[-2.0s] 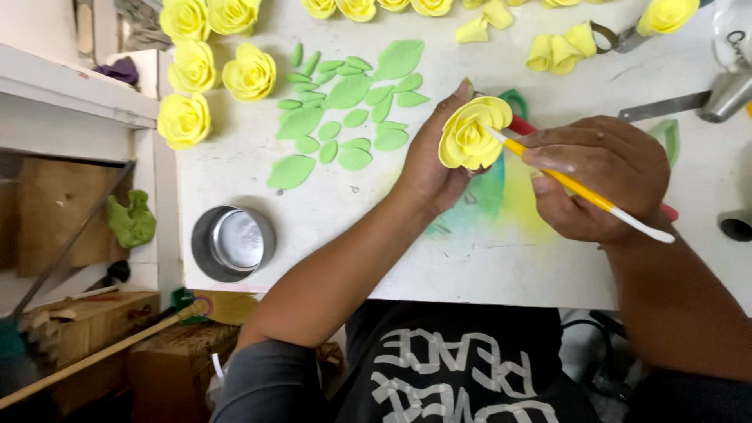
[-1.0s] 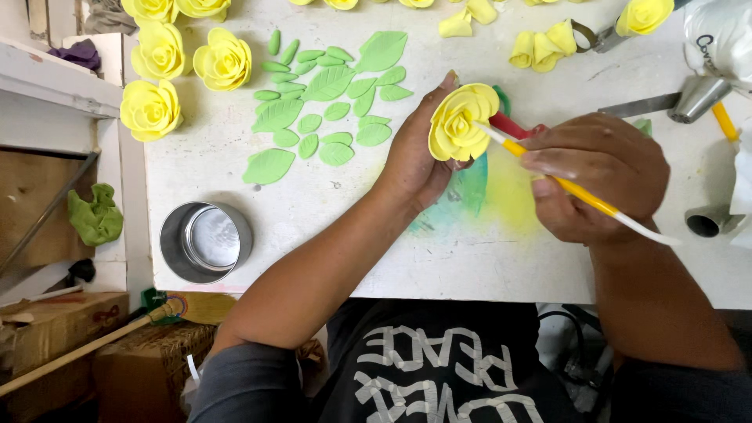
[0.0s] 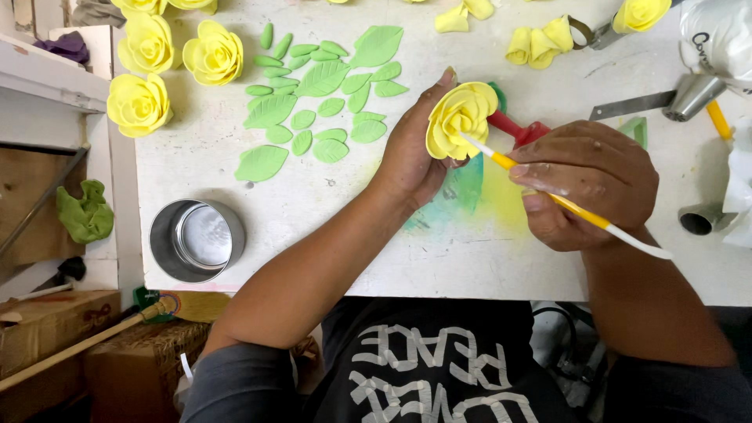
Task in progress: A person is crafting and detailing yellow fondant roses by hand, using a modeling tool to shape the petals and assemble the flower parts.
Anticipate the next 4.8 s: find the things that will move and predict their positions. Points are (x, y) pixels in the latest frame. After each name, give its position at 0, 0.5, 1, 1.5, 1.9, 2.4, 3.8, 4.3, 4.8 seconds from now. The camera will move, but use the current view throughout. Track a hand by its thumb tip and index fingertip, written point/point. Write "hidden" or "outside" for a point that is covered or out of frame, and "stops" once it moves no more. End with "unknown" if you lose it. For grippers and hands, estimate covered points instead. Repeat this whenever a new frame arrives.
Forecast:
yellow fondant rose: (459, 120) (478, 120) (490, 120) (494, 117) (488, 108) (483, 115) (423, 170) stops
yellow modeling tool with white tips: (564, 202) (558, 119) (545, 124) (549, 120) (577, 94) (538, 92) (451, 143) (489, 136) (456, 156)
left hand: (449, 72)/(467, 109) (458, 79)/(484, 110) (464, 85)/(485, 115) (468, 85)/(486, 114) (458, 78)/(482, 117) (456, 80)/(482, 119) (395, 176)/(398, 151) (389, 182)/(393, 162) (423, 220)/(395, 150)
right hand: (531, 190)/(520, 176) (505, 128)/(518, 118) (498, 130)/(499, 132) (504, 124)/(508, 127) (506, 139)/(531, 100) (470, 167)/(513, 71) (434, 212)/(417, 138) (490, 167)/(459, 130) (454, 161)/(454, 165)

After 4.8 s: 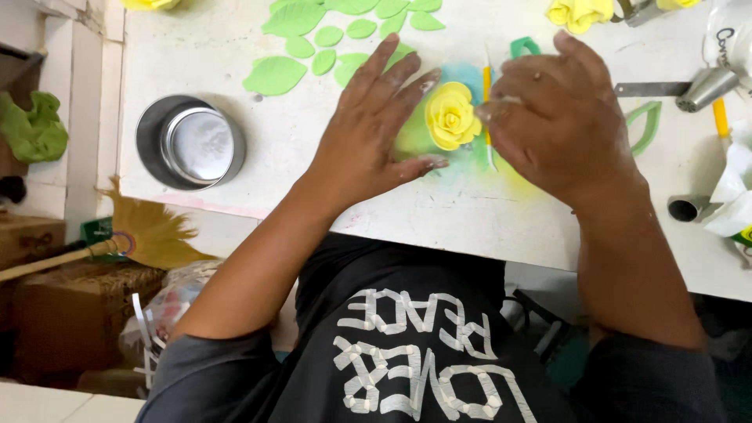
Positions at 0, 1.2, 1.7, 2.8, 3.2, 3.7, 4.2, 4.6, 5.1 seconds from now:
small rolled yellow fondant bud: (451, 120) hidden (474, 110) (522, 109) (534, 102) (528, 101) (500, 112) (506, 110) (510, 106)
left hand: (446, 161)/(434, 77) (445, 153)/(433, 84) (454, 154)/(445, 84) (352, 176)/(318, 122) (236, 181)/(199, 152) (236, 192)/(199, 150) (454, 210)/(440, 134) (482, 186)/(493, 115) (482, 186)/(499, 120)
right hand: (489, 103)/(489, 107) (457, 114)/(466, 122) (479, 110)/(485, 105) (529, 112)/(528, 101) (546, 103)/(548, 97) (544, 101)/(545, 96) (513, 111)/(507, 109) (516, 112)/(516, 108) (519, 112)/(515, 104)

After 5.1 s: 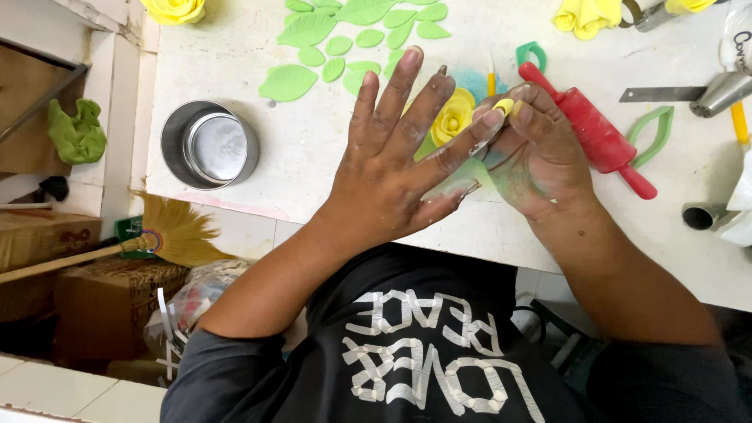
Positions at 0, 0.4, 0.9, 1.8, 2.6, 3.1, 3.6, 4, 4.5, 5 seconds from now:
small rolled yellow fondant bud: (504, 107) (500, 111) (500, 112) (496, 113) (501, 111) (502, 110) (500, 110) (481, 108) (455, 125) (456, 127)
left hand: (475, 184)/(491, 120) (473, 181)/(487, 123) (470, 184)/(492, 124) (472, 178)/(491, 125) (474, 182)/(492, 123) (475, 179)/(491, 120) (470, 173)/(485, 121) (436, 151)/(415, 78) (424, 144)/(410, 79) (431, 153)/(437, 98)
right hand: (514, 112)/(511, 105) (509, 114)/(508, 109) (511, 117)/(507, 109) (508, 120)/(504, 110) (506, 119)/(499, 111) (505, 117)/(501, 110) (505, 115)/(503, 107) (498, 102)/(511, 96) (468, 119)/(475, 122) (469, 117)/(475, 123)

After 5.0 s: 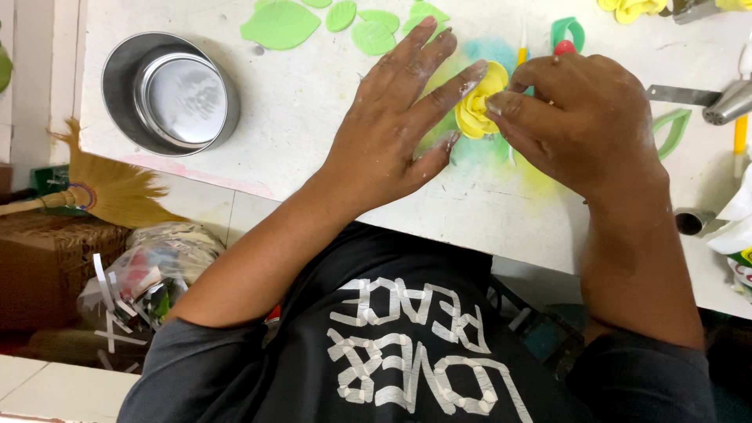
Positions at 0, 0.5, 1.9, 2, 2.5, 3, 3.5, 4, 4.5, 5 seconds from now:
small rolled yellow fondant bud: (482, 106) (479, 104) (498, 101) (498, 101) (498, 101) hidden hidden hidden hidden hidden
left hand: (453, 133)/(478, 70) (455, 133)/(480, 71) (475, 96)/(506, 65) (467, 93)/(486, 71) (459, 114)/(494, 101) (459, 115)/(489, 103) (453, 114)/(488, 102) (449, 116)/(491, 98) (475, 129)/(478, 32) (470, 131)/(488, 64)
right hand: (498, 96)/(504, 104) (500, 104)/(498, 105) (556, 79)/(551, 70) (540, 102)/(522, 100) (520, 105)/(502, 108) (515, 106)/(496, 109) (518, 105)/(492, 108) (524, 105)/(499, 105) (503, 113)/(491, 111) (506, 109)/(489, 111)

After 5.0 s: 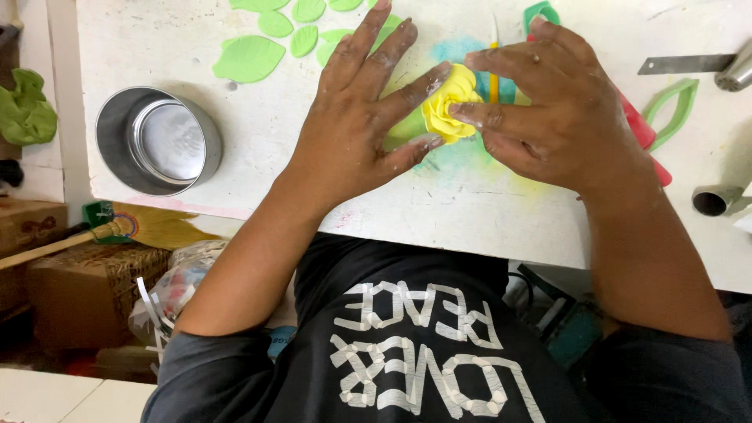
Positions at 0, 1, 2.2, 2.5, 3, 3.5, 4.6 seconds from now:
left hand: (442, 138)/(448, 70) (443, 138)/(437, 52) (441, 136)/(433, 47) (435, 127)/(421, 35) (415, 116)/(406, 25) stops
right hand: (479, 110)/(460, 116) (479, 114)/(462, 104) (473, 121)/(460, 113) (476, 117)/(459, 113) (474, 121)/(463, 110) (476, 120)/(458, 114) (467, 139)/(453, 104)

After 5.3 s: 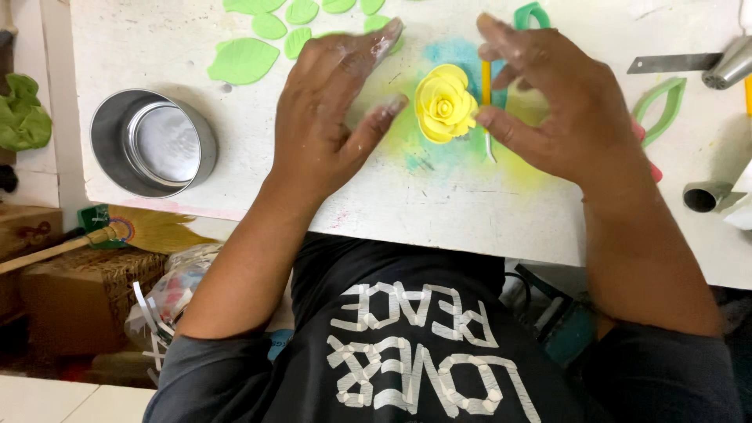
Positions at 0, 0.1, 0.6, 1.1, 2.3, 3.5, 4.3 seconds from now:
yellow fondant rose: (445, 105) (445, 105) (445, 105) (448, 104) (471, 115) stops
small rolled yellow fondant bud: (445, 107) (445, 107) (445, 107) (447, 105) (472, 113) hidden hidden
left hand: (402, 106)/(393, 30) (402, 108)/(393, 51) (463, 289)/(498, 247) (408, 142)/(408, 78) (444, 119)/(452, 73) stops
right hand: (470, 128)/(473, 47) (481, 100)/(491, 22) (537, 256)/(466, 149) (478, 102)/(471, 53) (488, 106)/(476, 67) (477, 112)/(485, 76) (473, 112)/(485, 78)

